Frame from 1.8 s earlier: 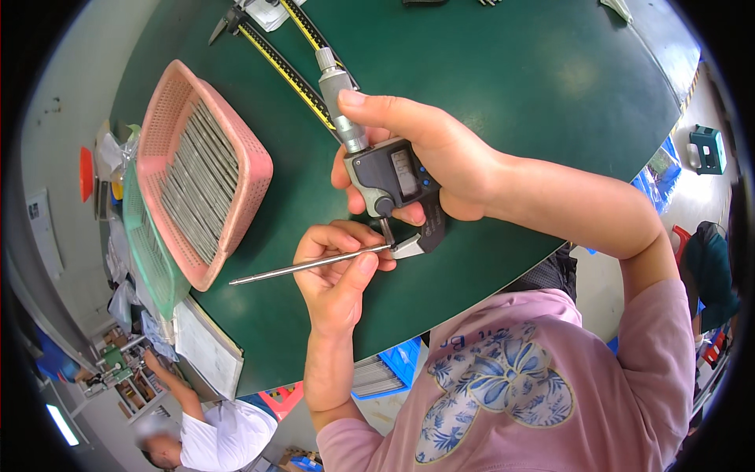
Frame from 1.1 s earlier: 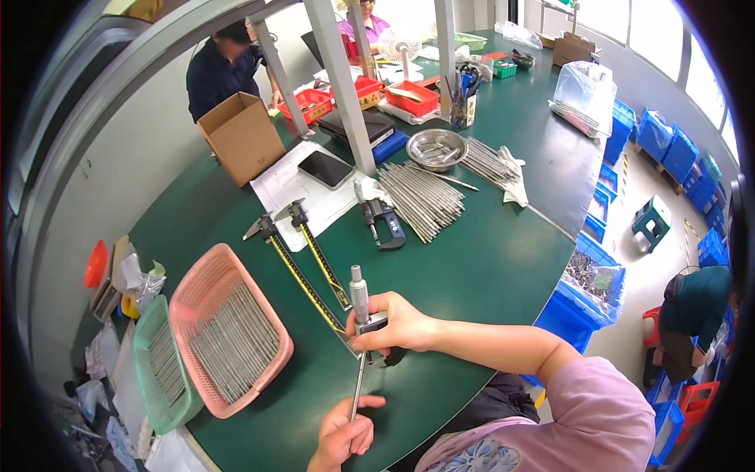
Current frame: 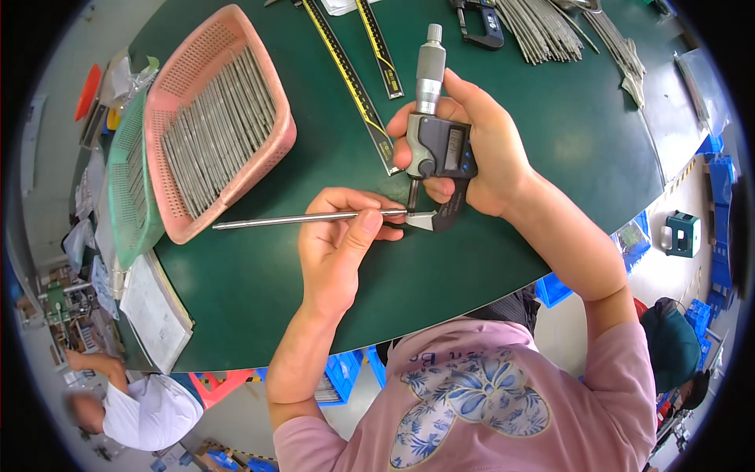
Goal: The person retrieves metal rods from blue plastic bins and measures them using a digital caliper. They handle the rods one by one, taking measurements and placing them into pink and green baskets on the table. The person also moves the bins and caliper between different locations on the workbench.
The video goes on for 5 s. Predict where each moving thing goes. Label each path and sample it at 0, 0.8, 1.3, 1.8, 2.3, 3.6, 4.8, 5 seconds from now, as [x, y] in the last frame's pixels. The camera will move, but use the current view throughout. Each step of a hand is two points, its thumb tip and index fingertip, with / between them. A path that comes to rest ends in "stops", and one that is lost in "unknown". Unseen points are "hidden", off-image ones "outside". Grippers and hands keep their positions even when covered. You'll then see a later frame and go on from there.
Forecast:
grey digital micrometer: [436, 146] [437, 157] [424, 158] [431, 159] [422, 160] [426, 162] [424, 160] [419, 159]
thin steel rod: [310, 218] [321, 223] [321, 219] [325, 230] [320, 226] [322, 233] [321, 230] [328, 227]
left hand: [370, 209]/[372, 203] [381, 226]/[376, 214] [383, 224]/[373, 216] [391, 237]/[379, 216] [390, 233]/[377, 219] [390, 237]/[376, 218] [386, 227]/[378, 222] [389, 231]/[375, 220]
right hand: [450, 74]/[399, 131] [450, 65]/[399, 151] [437, 77]/[389, 150] [432, 79]/[393, 157] [435, 81]/[387, 153] [423, 82]/[392, 161] [423, 83]/[390, 158] [422, 88]/[389, 154]

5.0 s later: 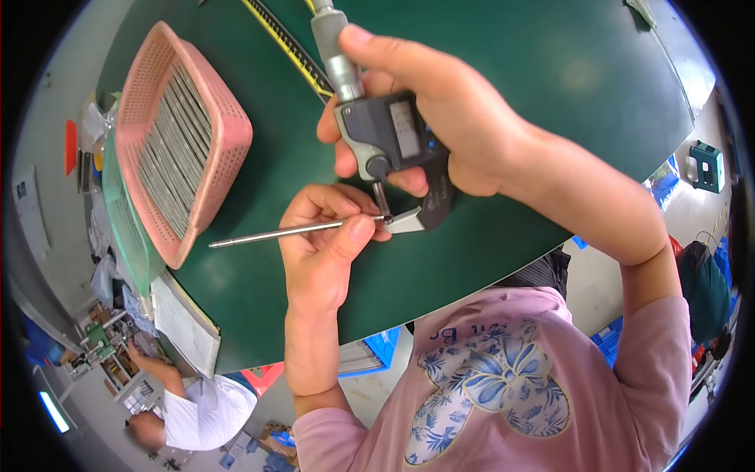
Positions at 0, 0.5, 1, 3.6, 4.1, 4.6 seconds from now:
grey digital micrometer: [380, 130] [376, 143] [396, 127] hidden hidden hidden
thin steel rod: [298, 230] [299, 246] [303, 228] hidden hidden [77, 367]
left hand: [367, 220]/[353, 208] [376, 234]/[352, 216] [316, 208]/[342, 188] unknown
right hand: [356, 40]/[343, 131] [336, 59]/[342, 150] [381, 30]/[351, 115] unknown

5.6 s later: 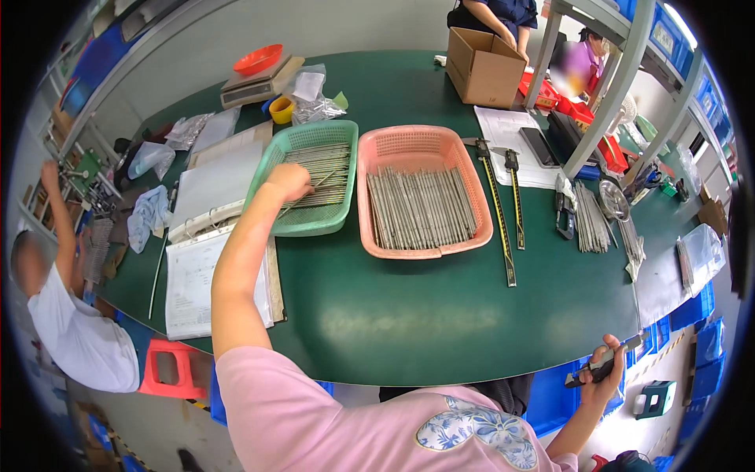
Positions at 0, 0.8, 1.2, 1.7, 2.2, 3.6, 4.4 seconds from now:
grey digital micrometer: [602, 365] [577, 344] [575, 346] [579, 343] [577, 346] [562, 310] [547, 291]
green plastic basket: [307, 177] [307, 177] [307, 177] [307, 177] [309, 195] [301, 187] [303, 190]
left hand: [310, 190]/[302, 187] [298, 196]/[305, 191] [299, 206]/[303, 197] [315, 203]/[299, 206] [328, 230]/[308, 243] [295, 222]/[289, 228] [384, 178]/[383, 171]
right hand: [624, 348]/[611, 337] [595, 323]/[580, 318] [594, 326]/[580, 320] [599, 328]/[584, 318] [601, 335]/[590, 322] [563, 315]/[561, 294] [575, 273]/[546, 275]

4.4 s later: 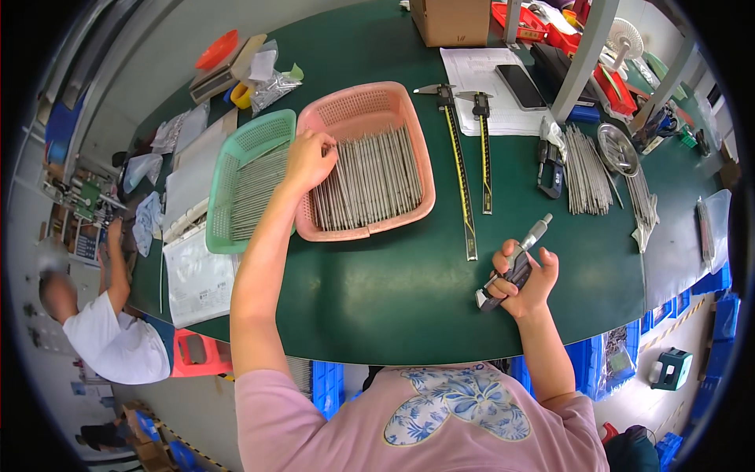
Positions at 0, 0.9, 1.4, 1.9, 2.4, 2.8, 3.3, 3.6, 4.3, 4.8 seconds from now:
grey digital micrometer: [514, 269] [501, 273] [464, 176] [439, 148] [435, 149] [434, 149] stops
thin steel rod: hidden [306, 192] [287, 186] [305, 166] [306, 165] [308, 164] [309, 165] [312, 164] stops
left hand: [332, 149]/[331, 142] [336, 211]/[335, 203] [323, 196]/[331, 184] [339, 174]/[339, 170] [341, 178]/[341, 169] [343, 178]/[339, 169] [345, 180]/[340, 169] [347, 180]/[345, 165] [365, 195]/[340, 169] [371, 199]/[347, 171]
right hand: [552, 249]/[513, 250] [537, 244]/[492, 253] [511, 108]/[439, 145] [468, 94]/[409, 122] [469, 88]/[401, 123] [470, 87]/[398, 122] [463, 87]/[396, 125] [461, 86]/[400, 127] [455, 88]/[394, 127] [459, 83]/[396, 126]

